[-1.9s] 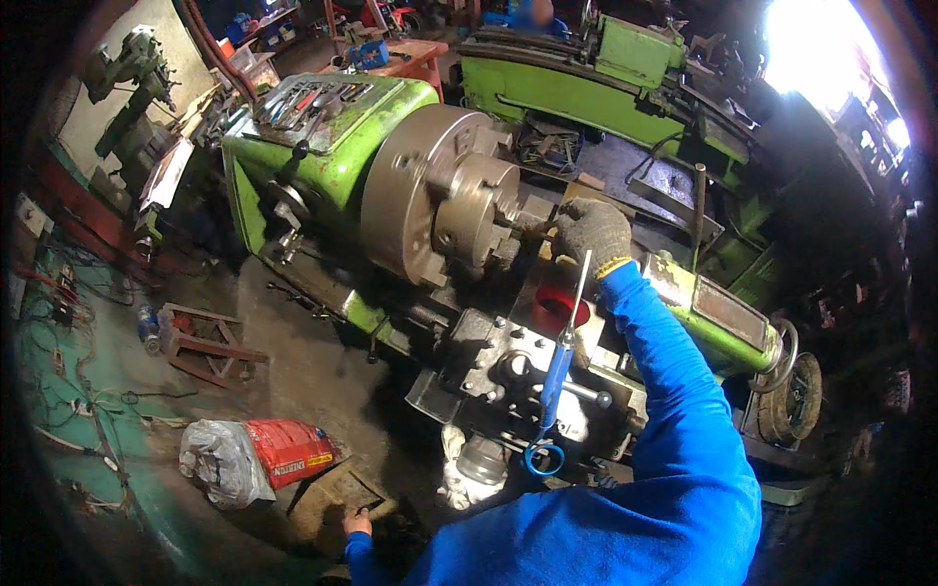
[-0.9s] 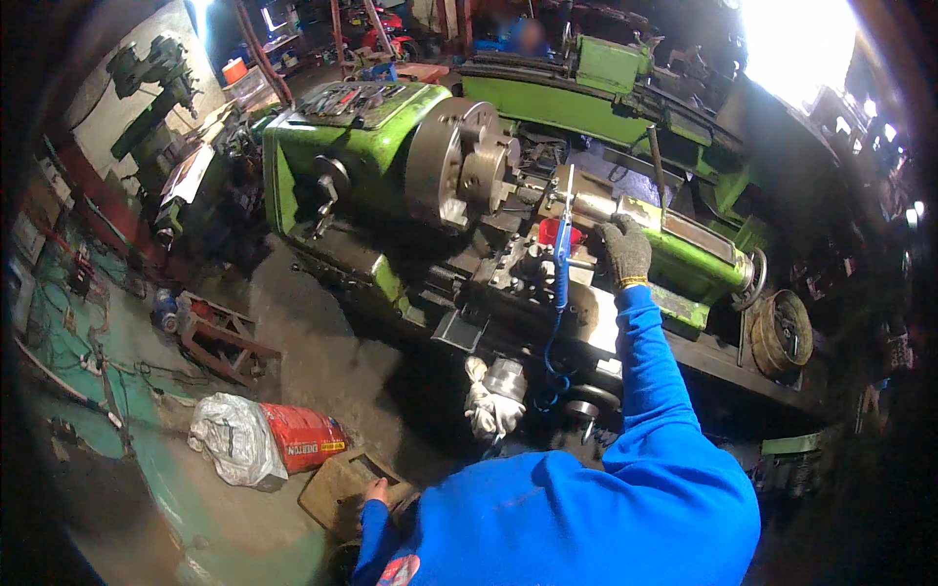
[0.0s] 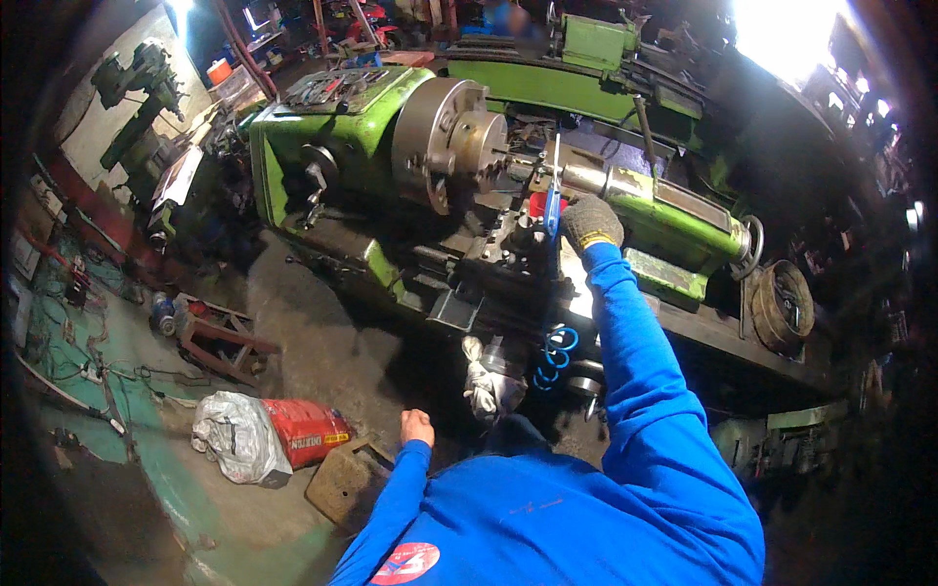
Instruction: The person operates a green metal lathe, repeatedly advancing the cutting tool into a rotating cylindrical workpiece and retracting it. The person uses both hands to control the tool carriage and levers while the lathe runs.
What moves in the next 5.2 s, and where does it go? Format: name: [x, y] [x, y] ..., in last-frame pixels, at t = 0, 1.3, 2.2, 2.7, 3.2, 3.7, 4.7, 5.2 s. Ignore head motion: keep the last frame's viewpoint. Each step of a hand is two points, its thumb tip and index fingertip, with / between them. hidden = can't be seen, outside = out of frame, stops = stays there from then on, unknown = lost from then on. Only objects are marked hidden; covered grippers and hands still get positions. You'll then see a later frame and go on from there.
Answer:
left hand: [421, 418]/[421, 418] [496, 364]/[495, 351] [650, 377]/[632, 387] [417, 344]/[417, 342] [371, 450]/[367, 451] [386, 404]/[385, 406] [397, 430]/[393, 432] [390, 434]/[386, 431]
right hand: [566, 209]/[574, 209] [687, 264]/[645, 231] [726, 288]/[688, 250] [623, 211]/[628, 199] [582, 219]/[588, 215] [575, 220]/[581, 222] [560, 215]/[559, 208] [648, 339]/[651, 332]

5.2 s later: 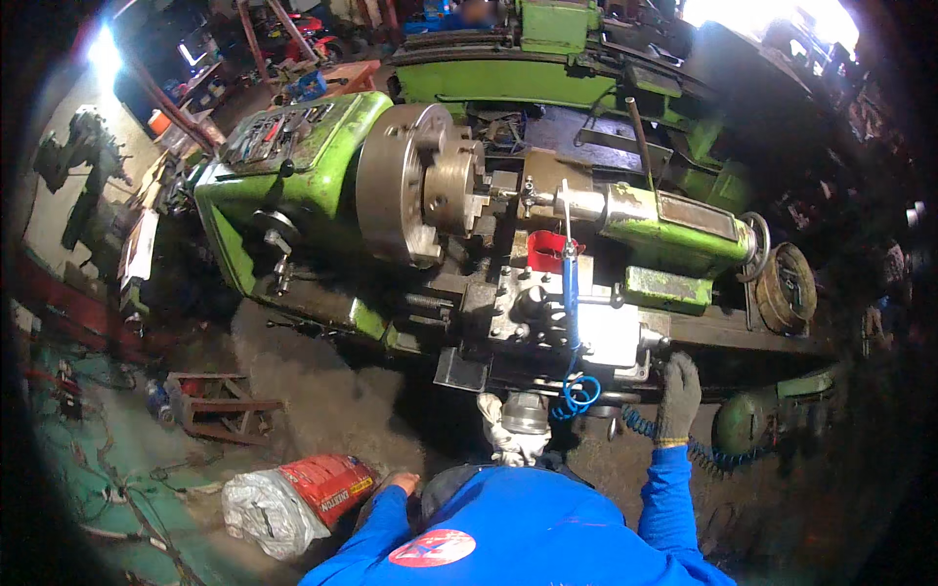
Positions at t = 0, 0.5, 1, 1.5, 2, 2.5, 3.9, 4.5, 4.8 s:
left hand: [419, 480]/[414, 476] [416, 416]/[415, 420] [427, 463]/[421, 464] [438, 470]/[436, 474] [436, 431]/[433, 436] [384, 370]/[392, 381] [397, 360]/[385, 350] [425, 351]/[420, 340] [481, 272]/[480, 261]
right hand: [671, 371]/[671, 360] [591, 527]/[597, 524] [607, 481]/[606, 486] [632, 484]/[633, 482] [606, 505]/[608, 507] [613, 496]/[616, 494] [627, 494]/[634, 491] [701, 373]/[703, 368] [594, 261]/[600, 237]

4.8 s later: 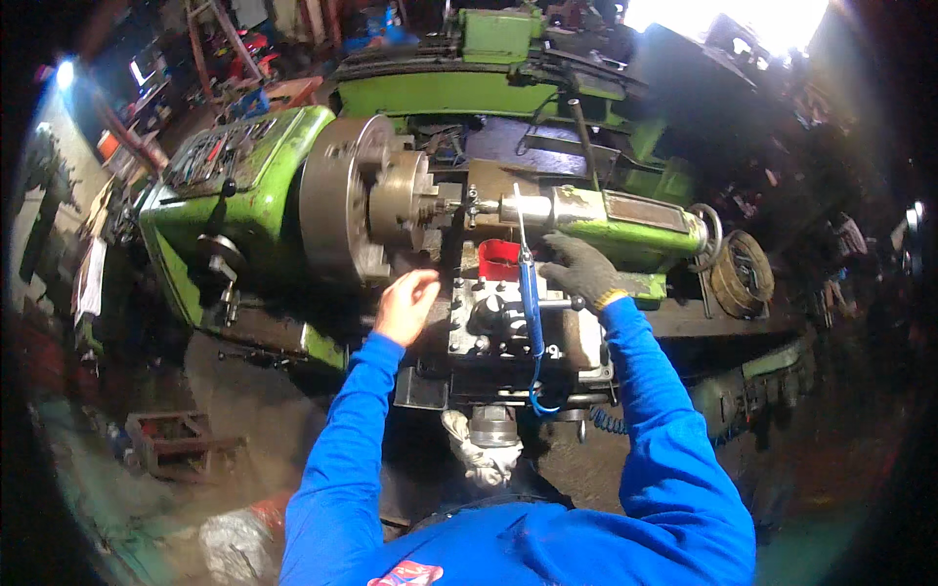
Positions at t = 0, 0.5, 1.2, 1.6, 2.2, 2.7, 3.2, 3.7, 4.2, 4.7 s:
small red-handled brush: hidden hidden hidden [504, 257] [499, 261] [502, 262] [535, 249] [460, 190] [437, 179] [446, 175]
left hand: [432, 288]/[429, 277] [474, 258]/[461, 248] [479, 269]/[471, 255] [472, 274]/[473, 255] [467, 273]/[469, 254] [469, 273]/[471, 257] [474, 271]/[462, 257] [503, 305]/[491, 293] stops
right hand: [547, 267]/[551, 243] [529, 260]/[526, 250] [517, 260]/[516, 253] [532, 256]/[530, 249] [515, 265]/[513, 254] [522, 257]/[519, 250] [562, 238]/[558, 237] [476, 169]/[478, 178] [454, 168]/[459, 171] [461, 175]/[462, 170]

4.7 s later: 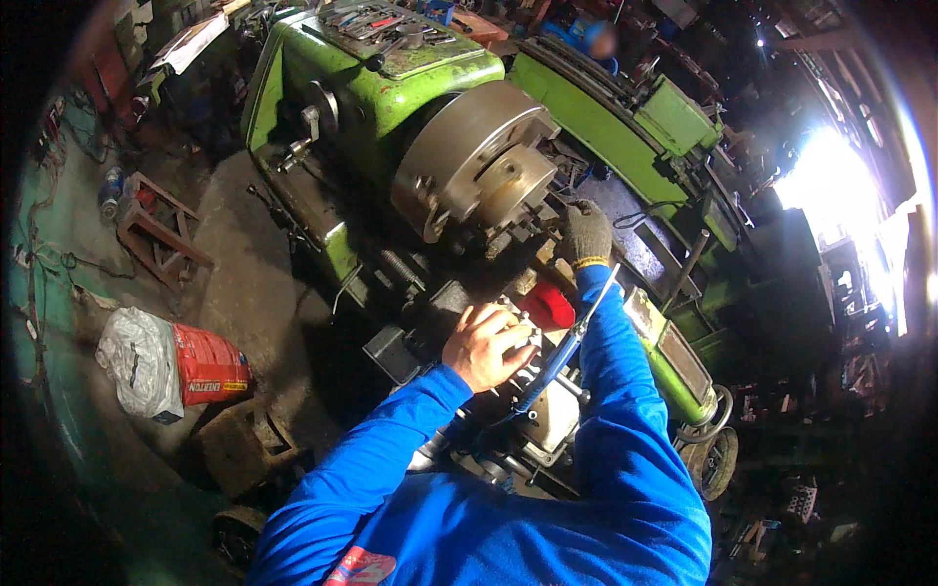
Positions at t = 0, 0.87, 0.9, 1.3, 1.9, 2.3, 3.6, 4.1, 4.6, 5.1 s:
small red-handled brush: [558, 201] [538, 227] [536, 230] [534, 236] [537, 232] [558, 218] [540, 230] [536, 235] [574, 230] [542, 212]
right hand: [570, 211]/[573, 207] [556, 239]/[558, 232] [551, 240]/[554, 231] [545, 257]/[548, 245] [554, 242]/[557, 240] [573, 207]/[572, 211] [545, 244]/[553, 238] [551, 252]/[553, 247] [584, 219]/[584, 213] [564, 203]/[565, 204]

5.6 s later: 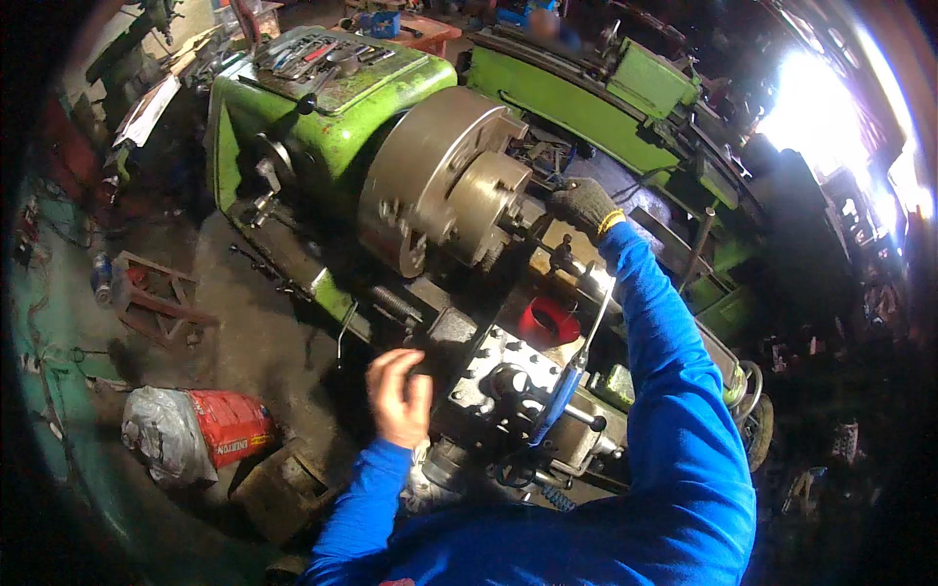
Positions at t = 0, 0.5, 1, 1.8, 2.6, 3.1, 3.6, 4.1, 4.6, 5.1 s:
small red-handled brush: [539, 214] [530, 243] [553, 242] [563, 230] [556, 226] [543, 220] [539, 227] [536, 239] [543, 215] [552, 215]
bent metal control lever with black knob: [340, 340] [351, 340] [346, 318] [343, 338] [343, 340] [342, 335] [350, 306] stops
left hand: [426, 375]/[417, 357] [355, 361]/[335, 360] [340, 324]/[345, 342] [354, 375]/[337, 357] [348, 379]/[331, 364] [344, 349]/[338, 360] [343, 304]/[349, 321] stops
right hand: [553, 205]/[554, 202] [547, 267]/[548, 252] [566, 229]/[568, 228] [578, 221]/[573, 220] [568, 215]/[561, 205] [559, 201]/[563, 210] [553, 233]/[554, 228] [547, 262]/[558, 253] [558, 213]/[554, 209] [564, 200]/[561, 202]

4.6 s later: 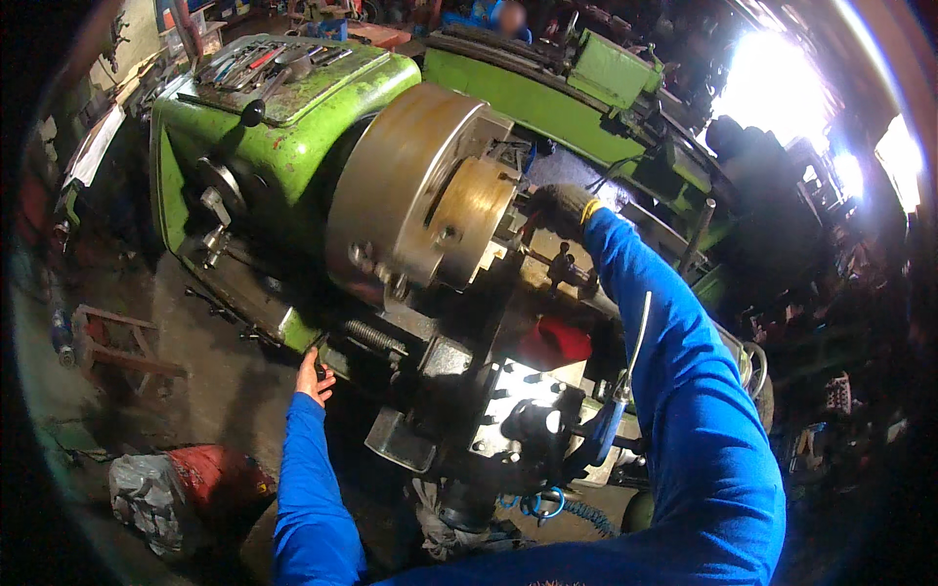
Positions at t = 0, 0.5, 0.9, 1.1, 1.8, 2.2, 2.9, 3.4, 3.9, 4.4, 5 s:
small red-handled brush: [526, 223] [535, 221] [537, 224] [536, 237] [523, 250] [523, 256] [551, 257] [533, 226] [547, 223] [566, 248] [598, 286]
bent metal control lever with black knob: [317, 344] [319, 342] [319, 344] [315, 351] [318, 378] [316, 382] [319, 376] [319, 379] [320, 373] [316, 358] [329, 365]
left hand: [312, 346]/[324, 365] [315, 344]/[323, 363] [319, 347]/[325, 362] [311, 356]/[312, 365] [344, 421]/[322, 406] [336, 425]/[317, 412] [334, 415]/[314, 405] [331, 420]/[311, 411] [333, 395]/[314, 397] [301, 342]/[315, 361] [285, 531]/[284, 535]
right hand: [543, 219]/[536, 215] [547, 203]/[543, 206] [554, 222]/[553, 218] [549, 223]/[545, 216] [536, 290]/[541, 263] [539, 289]/[541, 273] [558, 249]/[563, 237] [547, 213]/[540, 214] [553, 208]/[549, 211] [581, 234]/[576, 232] [569, 234]/[562, 226]

